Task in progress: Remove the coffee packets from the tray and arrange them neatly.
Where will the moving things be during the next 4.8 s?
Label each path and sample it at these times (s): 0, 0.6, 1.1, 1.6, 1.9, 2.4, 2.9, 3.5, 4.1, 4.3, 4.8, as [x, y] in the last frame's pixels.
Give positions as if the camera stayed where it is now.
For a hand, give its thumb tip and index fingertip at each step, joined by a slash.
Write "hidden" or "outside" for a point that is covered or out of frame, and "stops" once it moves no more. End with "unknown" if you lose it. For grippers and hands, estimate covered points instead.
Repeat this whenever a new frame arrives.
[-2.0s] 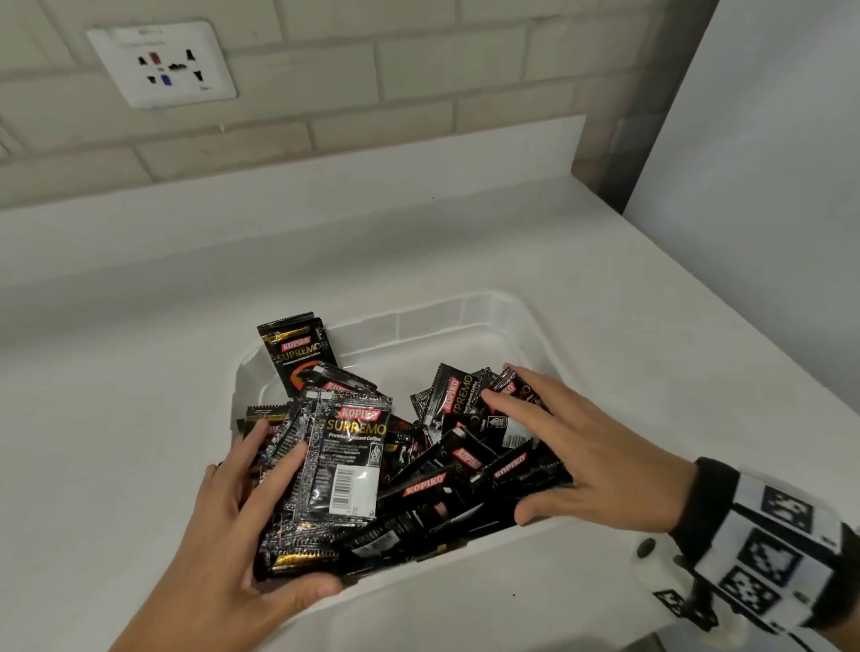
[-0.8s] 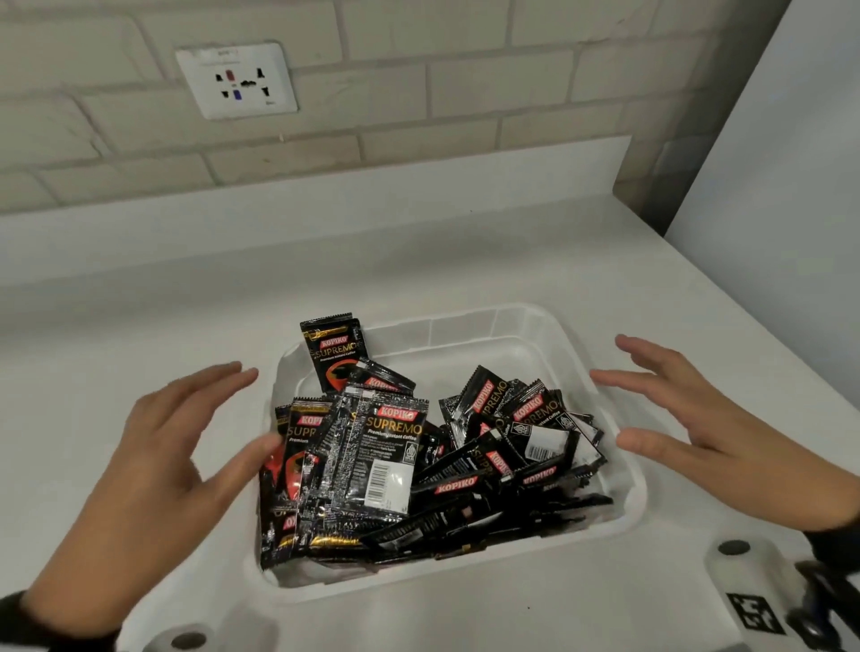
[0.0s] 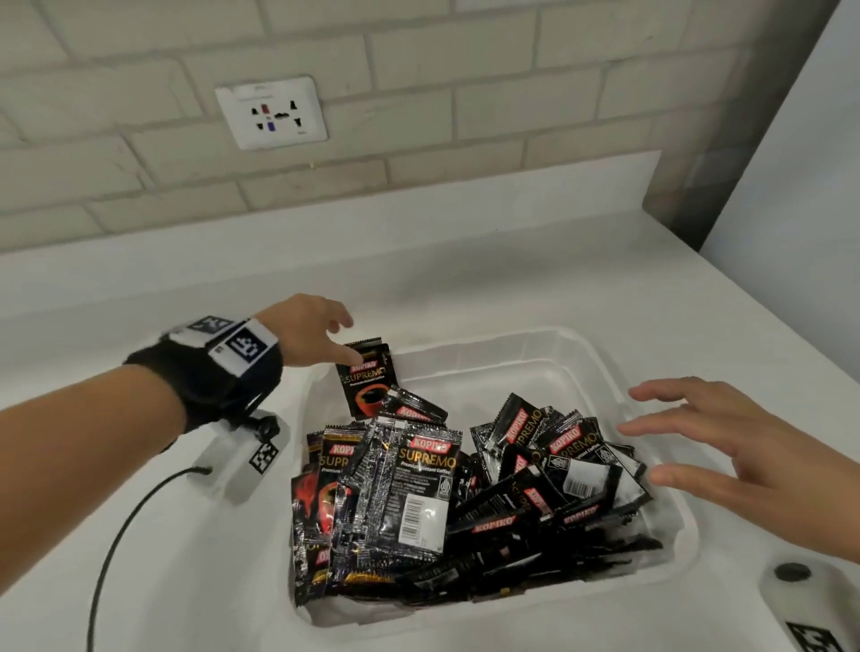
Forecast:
small stack of black coffee packets: [367, 378] [502, 331] [545, 346] [550, 344] [549, 340] [549, 333] [551, 347] stops
bunch of black Kopiko coffee packets: hidden hidden hidden hidden hidden hidden hidden hidden [583, 466] [593, 467] [607, 483]
left hand: [364, 353]/[352, 323] [494, 315]/[484, 304] [544, 330]/[529, 318] [531, 351]/[525, 306] [524, 351]/[516, 311] [519, 342]/[515, 314] [520, 335]/[513, 297] [494, 345]/[480, 272] [523, 535]/[543, 465] [501, 514]/[521, 488] [486, 518]/[501, 497]
right hand: [664, 484]/[608, 432] [681, 443]/[625, 391] [644, 416]/[622, 382] [598, 330]/[590, 311] [541, 328]/[543, 306] [539, 326]/[549, 319] [563, 305]/[563, 288] [572, 554]/[548, 471] [599, 487]/[619, 490] [608, 475]/[633, 482] [620, 506]/[629, 489]

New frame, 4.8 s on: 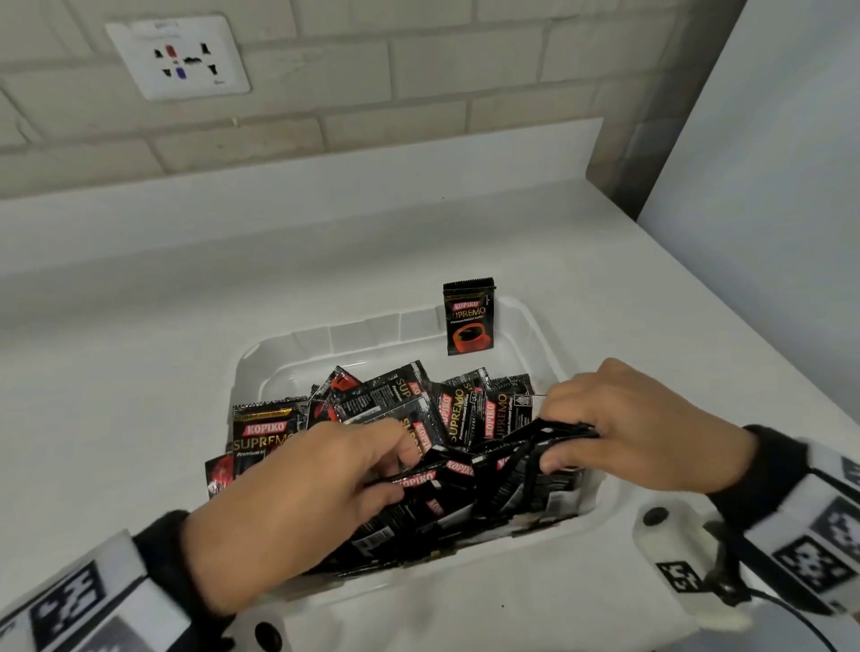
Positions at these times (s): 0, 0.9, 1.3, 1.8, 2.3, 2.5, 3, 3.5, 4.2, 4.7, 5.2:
bunch of black Kopiko coffee packets: [535, 444] [474, 261] [387, 341] [414, 375] [405, 385] [400, 380] [407, 384] [420, 372] [423, 382] [307, 335] [305, 341]
black coffee packet with red cup: hidden hidden [443, 339] [476, 379] [508, 355] [449, 440] [484, 427] [490, 336] [496, 378] [492, 308] [484, 326]
left hand: [417, 486]/[432, 465] [350, 277]/[452, 357] [402, 337]/[419, 311] [437, 367]/[435, 318] [416, 360]/[431, 345] [428, 372]/[452, 356] [432, 367]/[456, 374] [435, 323]/[448, 318] [477, 386]/[458, 340] [335, 368]/[330, 306] [333, 376]/[332, 321]
right hand: [544, 465]/[556, 448] [502, 268]/[509, 254] [461, 415]/[427, 351] [461, 389]/[430, 334] [509, 345]/[500, 339] [443, 420]/[438, 394] [458, 423]/[450, 370] [479, 312]/[466, 299] [473, 347]/[443, 275] [478, 286]/[479, 277] [460, 305]/[462, 280]

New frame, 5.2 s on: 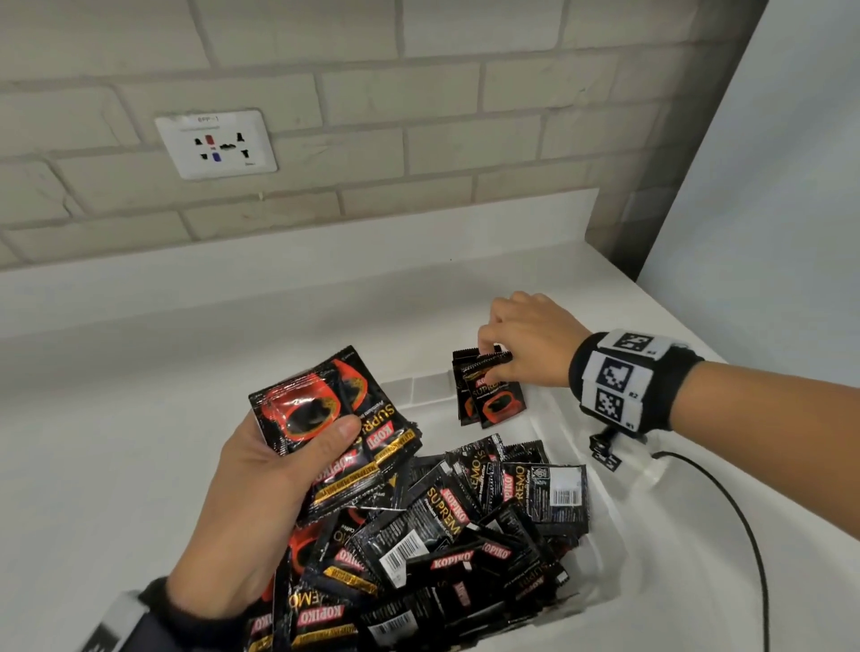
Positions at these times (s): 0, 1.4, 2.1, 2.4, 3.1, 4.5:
bunch of black Kopiko coffee packets: [335, 428] [336, 441] [446, 381] [463, 396] [462, 391] [452, 356]
black coffee packet with red cup: [496, 391] [498, 406] [498, 393] [502, 390] [494, 370] hidden
left hand: [367, 470]/[357, 400] [369, 480]/[347, 412] [471, 406]/[468, 393] [490, 412]/[472, 406] [484, 414]/[480, 405] [467, 335]/[457, 310]
right hand: [472, 371]/[473, 344] [503, 359]/[499, 350] [526, 409]/[497, 422] [523, 415]/[511, 425] [494, 432]/[501, 428] [465, 360]/[453, 311]

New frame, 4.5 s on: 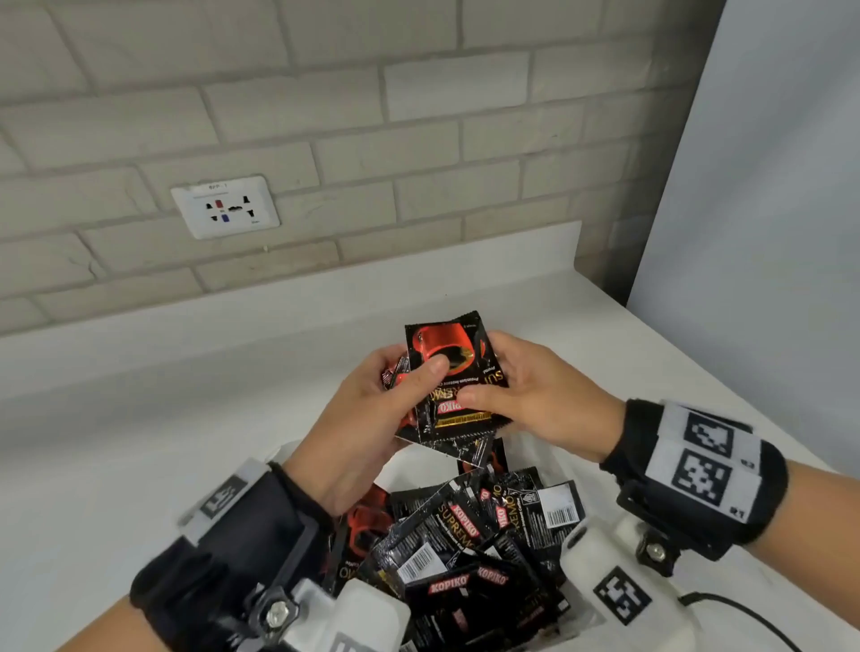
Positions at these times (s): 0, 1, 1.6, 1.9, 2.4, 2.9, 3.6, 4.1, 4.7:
bunch of black Kopiko coffee packets: [437, 390] [422, 522] [376, 454] [326, 433] [265, 442] [265, 443] [269, 448] [296, 447] [382, 429]
black coffee packet with red cup: [454, 370] [461, 482] [411, 377] [457, 333] [476, 434] [474, 423] [477, 420] [468, 431] [468, 431]
black coffee packet with red cup: hidden hidden [342, 416] [316, 401] [249, 410] [247, 408] [255, 413] [276, 405] [448, 322]
left hand: [445, 370]/[441, 347] [439, 500]/[424, 408] [379, 439]/[359, 364] [332, 434]/[303, 371] [256, 446]/[240, 386] [257, 447]/[242, 390] [262, 451]/[247, 398] [299, 465]/[279, 389] [382, 417]/[350, 349]
right hand: [450, 393]/[437, 348] [471, 481]/[455, 437] [438, 396]/[419, 374] [477, 343]/[473, 319] [476, 404]/[451, 401] [476, 427]/[466, 415] [476, 408]/[460, 376] [448, 382]/[472, 362] [465, 341]/[469, 328]

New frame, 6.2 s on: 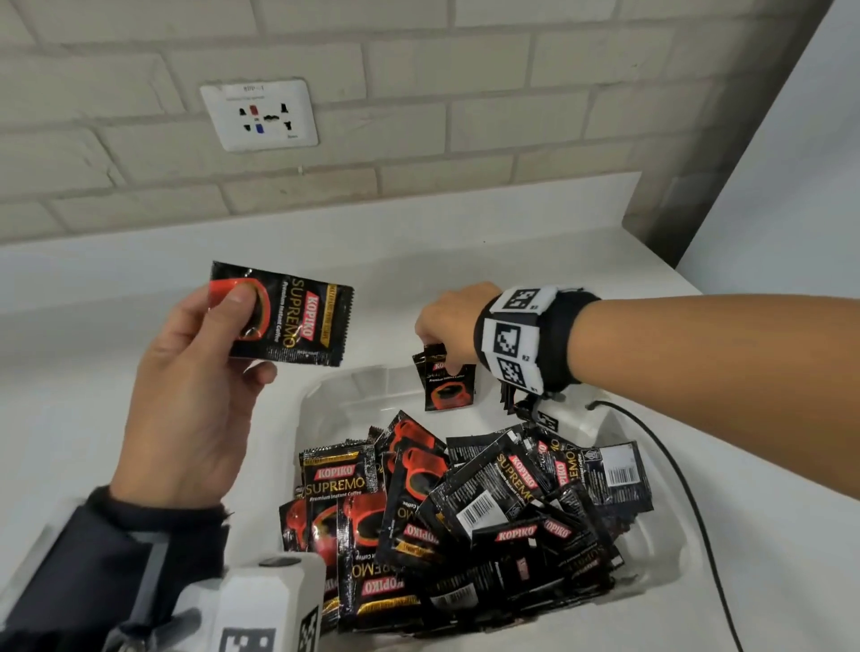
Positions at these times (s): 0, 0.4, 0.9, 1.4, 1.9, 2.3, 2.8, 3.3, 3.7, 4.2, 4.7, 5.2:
bunch of black Kopiko coffee packets: [281, 315] [292, 322] [315, 320] [455, 320] [451, 375] [457, 379] [461, 374] [464, 373] [488, 378] stops
handful of black coffee packets: hidden hidden hidden hidden hidden hidden hidden hidden hidden [562, 479] [561, 483] [616, 472]
left hand: [239, 288]/[244, 283] [253, 299]/[259, 298] [288, 317]/[271, 313] [382, 340]/[361, 314] [416, 369]/[401, 318] [442, 374]/[425, 311] [442, 366]/[437, 331] [441, 366]/[438, 345] [432, 332]/[421, 296] [477, 427]/[436, 334] [533, 540]/[549, 416] [519, 526]/[535, 424]
right hand: [448, 364]/[436, 344] [456, 353]/[448, 341] [439, 303]/[415, 286] [466, 307]/[454, 301] [450, 348]/[438, 348] [457, 344]/[444, 341] [475, 370]/[453, 343] [464, 357]/[458, 334] [563, 391]/[546, 364] [559, 549]/[522, 436] [561, 537]/[529, 454] [599, 500]/[585, 466]

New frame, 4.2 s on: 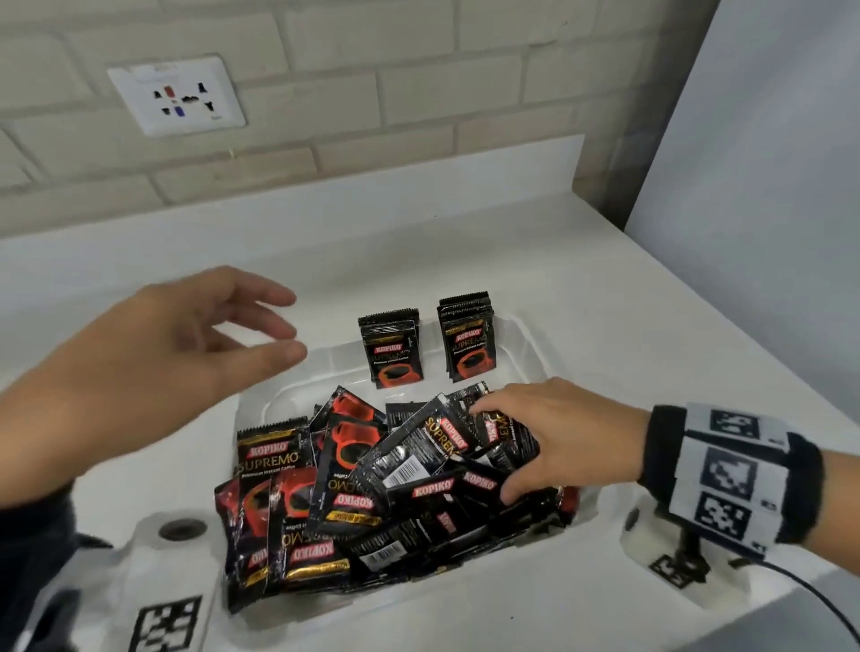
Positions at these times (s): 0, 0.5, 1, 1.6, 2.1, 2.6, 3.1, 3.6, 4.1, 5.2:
handful of black coffee packets: [490, 437] [491, 440] [536, 425] [609, 343] [421, 368] [415, 377] [446, 433] [442, 432] [346, 408] [313, 396]
black coffee packet with barcode: hidden hidden hidden [586, 336] [430, 313] [383, 338] [468, 391] [509, 349] [527, 290] [484, 329]
left hand: [312, 380]/[320, 302] [450, 493]/[465, 376] [442, 482]/[458, 386] [482, 467]/[472, 376] [426, 309]/[477, 354] [407, 381]/[414, 359] [473, 448]/[464, 386] [465, 452]/[457, 390] [380, 474]/[354, 370] [322, 477]/[319, 374]
right hand: [485, 500]/[456, 400] [488, 490]/[463, 417] [521, 452]/[508, 421] [638, 362]/[587, 313] [421, 431]/[403, 381] [521, 378]/[496, 322] [468, 386]/[456, 321] [536, 355]/[537, 340] [516, 286]/[498, 263] [477, 320]/[488, 315]

